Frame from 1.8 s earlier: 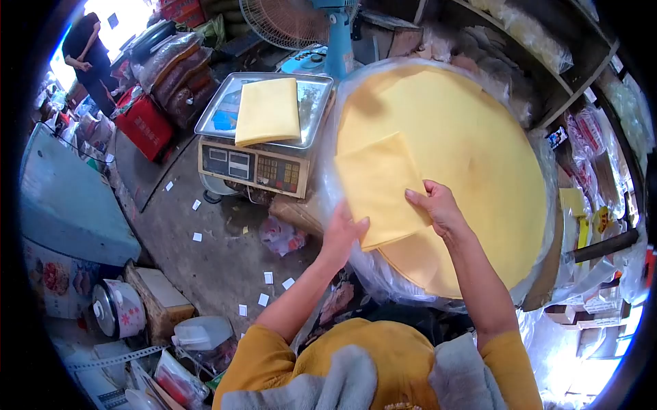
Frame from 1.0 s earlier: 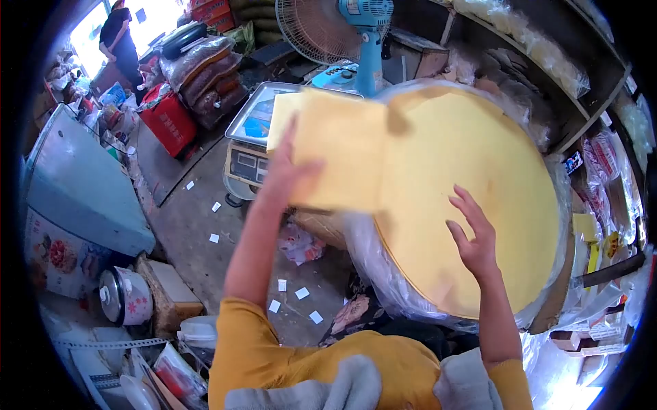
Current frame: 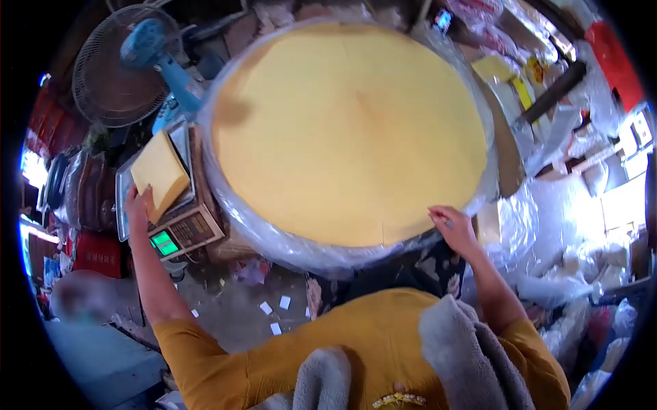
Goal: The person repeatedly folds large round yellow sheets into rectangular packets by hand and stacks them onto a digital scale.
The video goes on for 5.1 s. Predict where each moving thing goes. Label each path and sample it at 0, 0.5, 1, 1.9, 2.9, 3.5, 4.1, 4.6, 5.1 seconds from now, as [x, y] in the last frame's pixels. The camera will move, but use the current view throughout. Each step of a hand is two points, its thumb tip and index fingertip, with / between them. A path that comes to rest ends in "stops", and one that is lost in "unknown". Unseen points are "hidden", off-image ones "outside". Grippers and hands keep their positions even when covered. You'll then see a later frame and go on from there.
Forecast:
large thin yellow sheet: [416, 128] [416, 128] [434, 141] [465, 134] [378, 139] [378, 128] [359, 121] [370, 119] [376, 108]
left hand: [147, 187]/[140, 182] [312, 210]/[312, 186] [385, 227]/[397, 216] [394, 133]/[402, 141] [247, 138]/[245, 143] [312, 126]/[294, 112] [339, 134]/[320, 114] [251, 118]/[233, 112] [390, 166]/[379, 141]
right hand: [436, 218]/[433, 209] [404, 231]/[405, 224] [416, 202]/[415, 196] [517, 184]/[509, 181] [478, 228]/[472, 223] [491, 192]/[492, 193] [425, 175]/[422, 155] [424, 177]/[423, 157] [406, 172]/[406, 153]

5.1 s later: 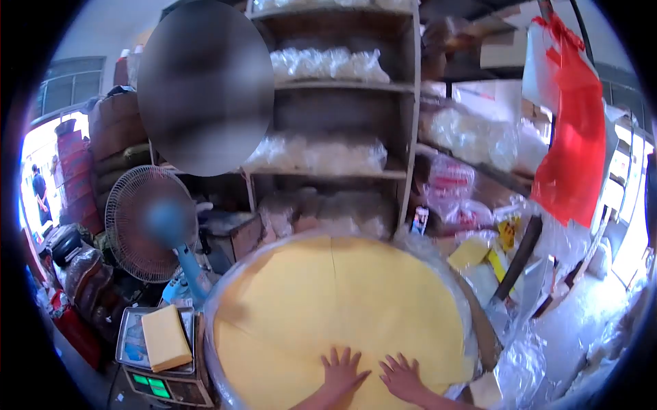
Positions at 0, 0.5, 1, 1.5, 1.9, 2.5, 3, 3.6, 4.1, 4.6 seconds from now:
large thin yellow sheet: [354, 328] [349, 335] [345, 336] [336, 341] [338, 344] [350, 344] [348, 345] [345, 344] [355, 344] [366, 347]
left hand: [368, 374]/[357, 355] [289, 341]/[276, 325] [346, 367]/[340, 349] [343, 368]/[338, 351] [335, 365]/[327, 345] [333, 329]/[343, 323] [337, 352]/[343, 340] [336, 331]/[325, 313] [338, 330]/[327, 311] [357, 371]/[361, 349]
right hand: [381, 379]/[382, 363] [437, 364]/[442, 349] [382, 303]/[385, 294] [381, 332]/[377, 329] [373, 344]/[370, 341] [395, 349]/[397, 344] [378, 347]/[371, 334] [380, 341]/[377, 327] [399, 337]/[396, 324] [431, 338]/[430, 336]

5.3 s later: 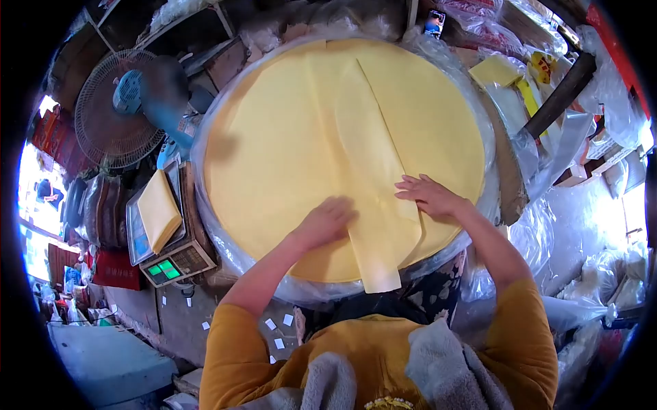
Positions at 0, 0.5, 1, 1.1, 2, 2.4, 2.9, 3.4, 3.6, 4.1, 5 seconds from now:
large thin yellow sheet: [368, 169] [382, 163] [383, 167] [381, 168] [388, 171] [386, 170] [388, 162] [385, 165] [383, 163] [385, 181] [389, 184]
left hand: [345, 229]/[354, 211] [350, 216]/[344, 207] [351, 228]/[343, 199] [347, 219]/[337, 192] [359, 185]/[352, 178] [360, 184]/[349, 171] [384, 184]/[374, 161] [356, 138]/[349, 125] [350, 132]/[346, 127] [350, 141]/[351, 139] [357, 177]/[347, 156]
right hand: [419, 203]/[400, 196] [417, 210]/[423, 206] [418, 214]/[431, 195] [415, 228]/[430, 199] [423, 211]/[427, 213] [424, 209]/[428, 211] [401, 215]/[410, 193] [415, 157]/[422, 144] [411, 132]/[417, 130] [419, 138]/[414, 133] [415, 160]/[422, 148]

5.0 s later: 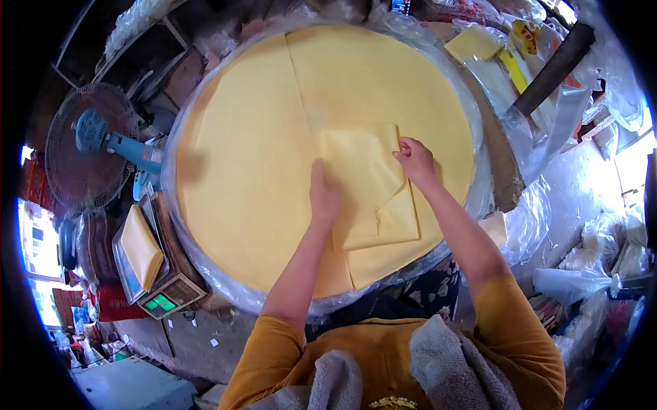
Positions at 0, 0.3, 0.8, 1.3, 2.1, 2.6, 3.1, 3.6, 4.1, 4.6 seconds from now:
large thin yellow sheet: [370, 184] [370, 189] [370, 185] [367, 183] [367, 175] [371, 167] [366, 170] [401, 224] [365, 223] [135, 245]
left hand: [334, 181]/[320, 160] [344, 185]/[339, 160] [356, 199]/[336, 174] [359, 251]/[357, 216] [327, 213]/[327, 201] [353, 171]/[337, 147] [356, 172]/[342, 149] [370, 215]/[357, 207] [336, 261]/[326, 236] [132, 272]/[123, 260]
right hand: [395, 154]/[401, 139] [389, 162]/[389, 139] [401, 179]/[408, 162] [390, 191]/[387, 170] [400, 184]/[404, 181] [392, 171]/[402, 161] [377, 164]/[380, 140] [446, 212]/[453, 204] [374, 257]/[378, 228] [362, 275]/[361, 259]

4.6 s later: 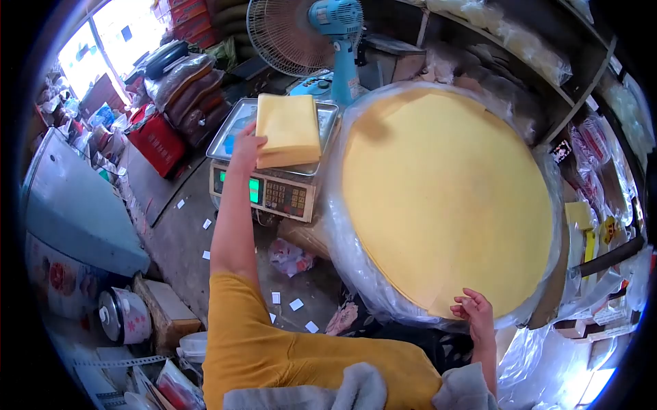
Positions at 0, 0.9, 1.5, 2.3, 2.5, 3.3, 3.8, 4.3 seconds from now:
large thin yellow sheet: [493, 210] [493, 210] [522, 265] [548, 248] [551, 249] [532, 238] [564, 231] [535, 243]
left hand: [266, 139]/[261, 121] [401, 249]/[416, 236] [434, 301]/[449, 299] [460, 302]/[472, 289] [483, 248]/[478, 247] [502, 151]/[501, 151] [517, 162]/[512, 151] [453, 173]/[451, 167]
right hand: [465, 300]/[465, 291] [459, 309]/[463, 305] [469, 295]/[468, 294] [561, 261]/[563, 240] [555, 293]/[559, 278] [570, 284]/[574, 275] [565, 324]/[566, 322] [531, 353]/[532, 349]

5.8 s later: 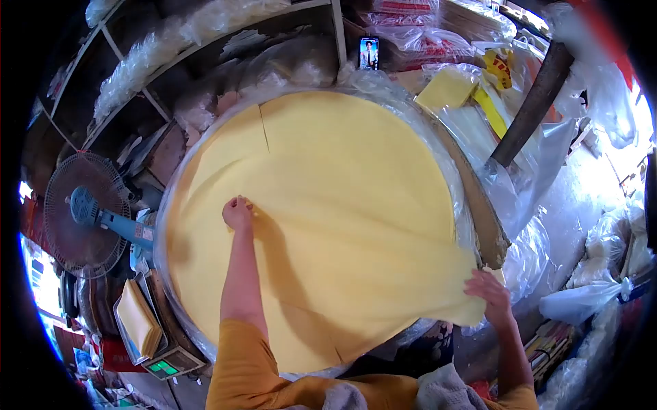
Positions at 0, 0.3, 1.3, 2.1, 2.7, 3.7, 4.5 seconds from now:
large thin yellow sheet: [344, 241] [335, 261] [321, 249] [296, 252] [303, 250] [303, 236] [288, 239]
left hand: [242, 196]/[242, 199] [258, 262]/[246, 244] [227, 299]/[228, 274] [208, 289]/[216, 268] [201, 248]/[200, 241] unknown
right hand: [472, 296]/[469, 293] [468, 291]/[459, 285] [498, 286]/[494, 279] [498, 278]/[495, 274] [474, 272]/[474, 265] [312, 297]/[303, 279] [341, 183]/[348, 171]

